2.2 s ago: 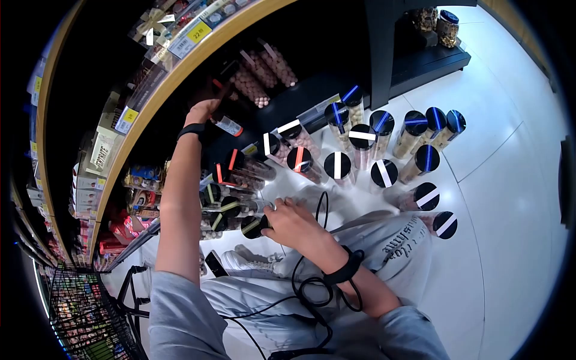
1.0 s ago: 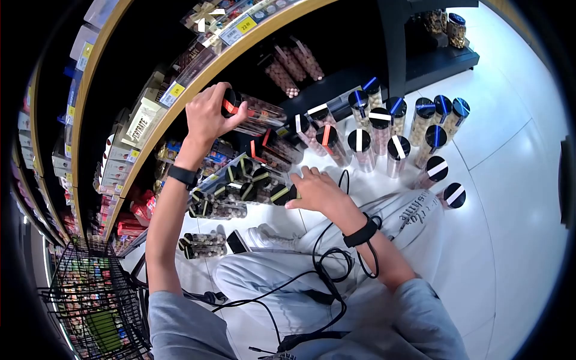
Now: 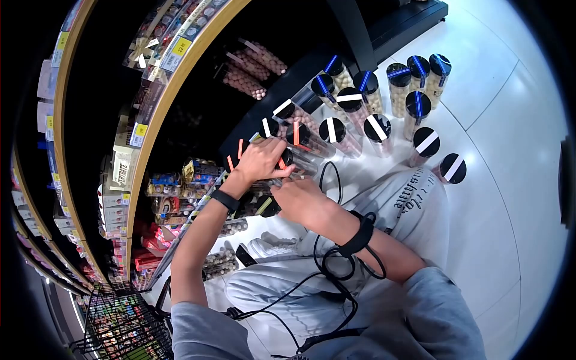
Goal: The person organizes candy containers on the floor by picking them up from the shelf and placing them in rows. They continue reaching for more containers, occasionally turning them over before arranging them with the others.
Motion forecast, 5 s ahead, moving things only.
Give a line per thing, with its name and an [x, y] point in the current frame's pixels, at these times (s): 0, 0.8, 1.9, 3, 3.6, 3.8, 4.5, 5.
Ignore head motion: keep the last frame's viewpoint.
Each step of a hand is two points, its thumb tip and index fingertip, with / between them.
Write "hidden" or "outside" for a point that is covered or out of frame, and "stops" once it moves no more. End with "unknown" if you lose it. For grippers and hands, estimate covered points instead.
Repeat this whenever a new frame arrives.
dark candy tube with red-striped lid: [301, 162] [294, 170] [282, 165] stops
pink candy tube with white-striped lid: [249, 65] [249, 65] [249, 65] [249, 68] [246, 73] [222, 91] [232, 252] [263, 235]
pink candy tube with white-striped lid: [243, 82] [243, 82] [243, 82] [248, 87] [239, 93] [221, 112] [231, 267] hidden
left hand: [293, 166]/[278, 148] [286, 177]/[279, 153] [241, 66]/[227, 62] [246, 60]/[231, 48] [243, 77]/[228, 60] [215, 102]/[195, 83] [224, 265]/[207, 249] [255, 246]/[241, 230]

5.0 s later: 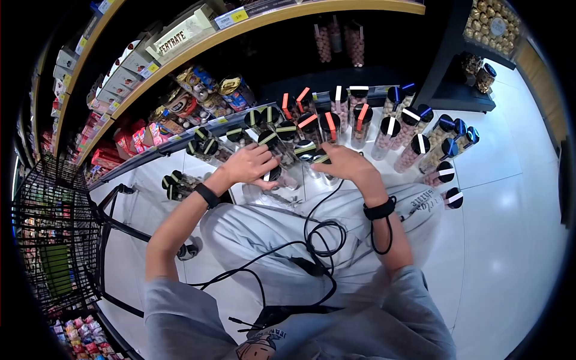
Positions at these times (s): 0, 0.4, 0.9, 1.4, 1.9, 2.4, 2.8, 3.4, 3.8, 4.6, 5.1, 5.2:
pink candy tube with white-striped lid: [281, 177] [278, 175] [272, 175] stops
pink candy tube with white-striped lid: hidden hidden hidden [256, 184] [248, 169] [243, 160] [244, 158] [241, 158] [245, 156] stops
left hand: [275, 181]/[273, 159] [274, 178]/[269, 159] [268, 186]/[268, 157] [258, 182]/[257, 157] [242, 174]/[243, 155] [241, 166]/[238, 146] [241, 166]/[238, 146] [236, 160]/[233, 140] [225, 153]/[223, 140] [238, 330]/[388, 339] [194, 282]/[329, 303] [188, 266]/[324, 265]

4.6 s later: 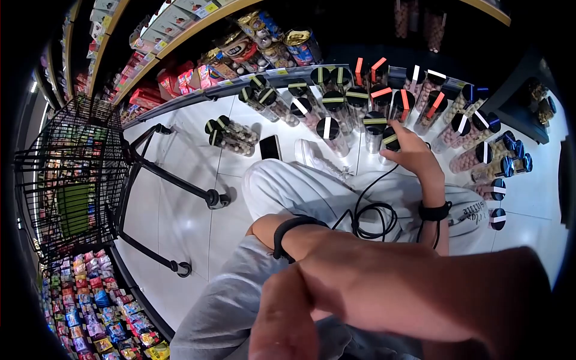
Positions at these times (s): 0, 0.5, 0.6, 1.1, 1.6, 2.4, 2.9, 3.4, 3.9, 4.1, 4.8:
pink candy tube with white-striped lid: [436, 30] [436, 30] [436, 30] [436, 30] [436, 30] [436, 30] [436, 30] [424, 31] [474, 53] [498, 67] [530, 218]
pink candy tube with white-striped lid: hidden hidden hidden hidden hidden hidden hidden hidden [451, 47] [473, 60] [519, 212]
left hand: [333, 359]/outside [280, 296]/[487, 342] [277, 274]/[508, 306] [356, 85]/[454, 87] [441, 155]/[442, 91] [449, 32]/[433, 14] [460, 19]/[442, 11] [441, 11]/outside [480, 52]/[482, 32] [496, 61]/[506, 45] [531, 228]/[542, 216]
right hand: [384, 153]/[390, 123] [385, 153]/[390, 123] [384, 153]/[389, 122] [387, 153]/[394, 124] [381, 152]/[388, 128] [380, 152]/[387, 129] [384, 144]/[384, 127] [375, 144]/[377, 125] [383, 141]/[388, 120] [379, 146]/[383, 123] [360, 130]/[365, 108]

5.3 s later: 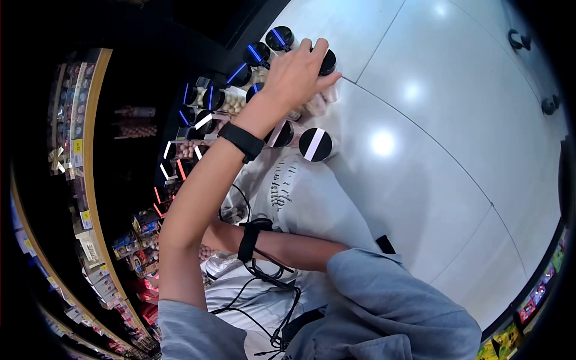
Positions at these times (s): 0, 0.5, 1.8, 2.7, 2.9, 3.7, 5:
pink candy tube with white-striped lid: [136, 131] [136, 131] [138, 132] [117, 154] [110, 164] [368, 125] [355, 113]
left hand: [336, 73]/[318, 53] [284, 71]/[262, 37] [122, 117]/[114, 112] [119, 158]/[101, 153] [111, 173]/[83, 168] [380, 137]/[382, 104] [301, 218]/[312, 173]
right hand: [188, 237]/[180, 230] [192, 227]/[182, 214] [214, 241]/[205, 224] [216, 243]/[205, 224] [217, 242]/[207, 225] [188, 234]/[179, 215] [196, 226]/[179, 208]

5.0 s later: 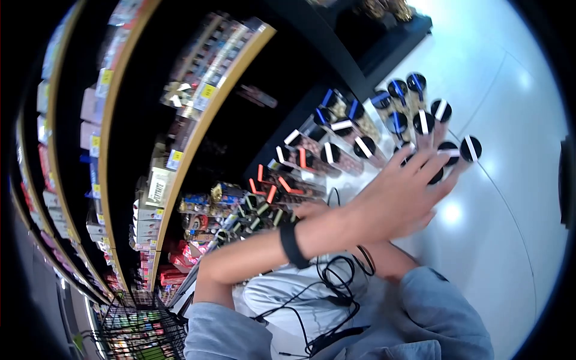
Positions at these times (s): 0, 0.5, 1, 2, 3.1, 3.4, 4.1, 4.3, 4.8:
candy tube with green-striped lid: hidden hidden [295, 221] [315, 211] [316, 208] [315, 209] [315, 212] [317, 210] [316, 194]
left hand: [430, 210]/[454, 174] [278, 250]/[273, 235] [261, 238]/[256, 233] [301, 233]/[281, 217] [304, 233]/[284, 214] [303, 233]/[284, 215] [287, 230]/[265, 212] [287, 228]/[266, 212] [289, 225]/[272, 216]
right hand: [297, 211]/[287, 189] [291, 226]/[266, 205] [276, 199]/[272, 182] [273, 224]/[268, 215] [275, 224]/[268, 213] [274, 224]/[268, 213] [284, 233]/[274, 207] [291, 235]/[280, 207] [293, 221]/[288, 204]

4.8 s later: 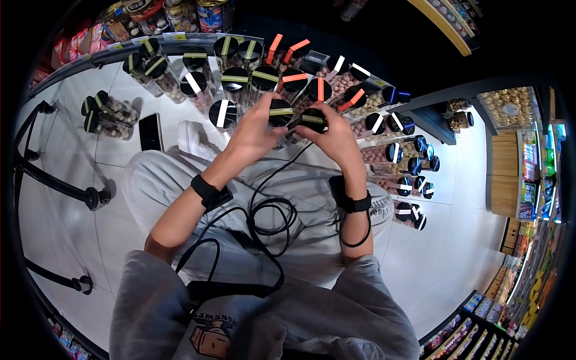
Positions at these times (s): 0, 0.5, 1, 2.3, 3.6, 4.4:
left hand: [284, 128]/[279, 100] [289, 134]/[291, 104] stops

